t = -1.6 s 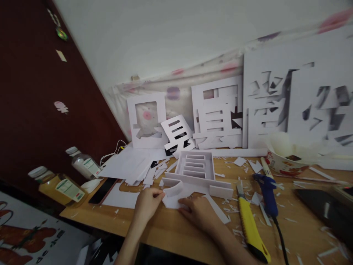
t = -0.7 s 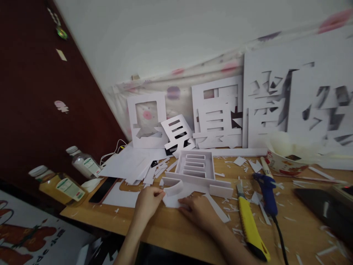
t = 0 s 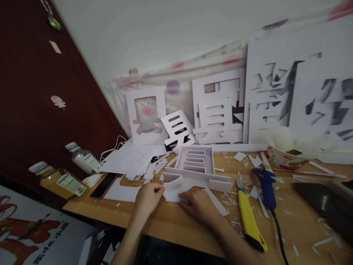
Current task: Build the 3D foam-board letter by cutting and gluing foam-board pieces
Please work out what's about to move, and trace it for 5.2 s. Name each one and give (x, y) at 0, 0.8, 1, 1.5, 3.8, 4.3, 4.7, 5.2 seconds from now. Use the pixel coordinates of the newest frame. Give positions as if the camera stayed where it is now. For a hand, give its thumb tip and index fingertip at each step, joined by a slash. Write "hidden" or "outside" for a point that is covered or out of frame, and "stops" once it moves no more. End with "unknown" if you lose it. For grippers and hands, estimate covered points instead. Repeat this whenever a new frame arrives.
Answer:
left hand: (163, 187)/(166, 190) (163, 185)/(165, 192) (163, 186)/(165, 193) (163, 186)/(165, 192) (161, 192)/(167, 184) (161, 191)/(168, 189) (160, 192)/(168, 186) (160, 200)/(162, 176)

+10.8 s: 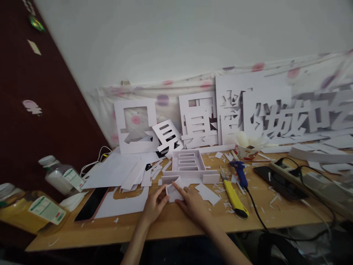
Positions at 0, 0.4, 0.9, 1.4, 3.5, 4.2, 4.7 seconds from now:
left hand: (168, 195)/(168, 185) (170, 198)/(168, 184) (168, 203)/(168, 184) (168, 201)/(163, 181) (169, 201)/(167, 186) (166, 193)/(167, 182) (167, 192)/(168, 182)
right hand: (179, 200)/(173, 182) (179, 200)/(174, 182) (179, 198)/(173, 182) (179, 198)/(174, 182) (176, 188)/(171, 184) (178, 203)/(171, 197) (176, 203)/(169, 198)

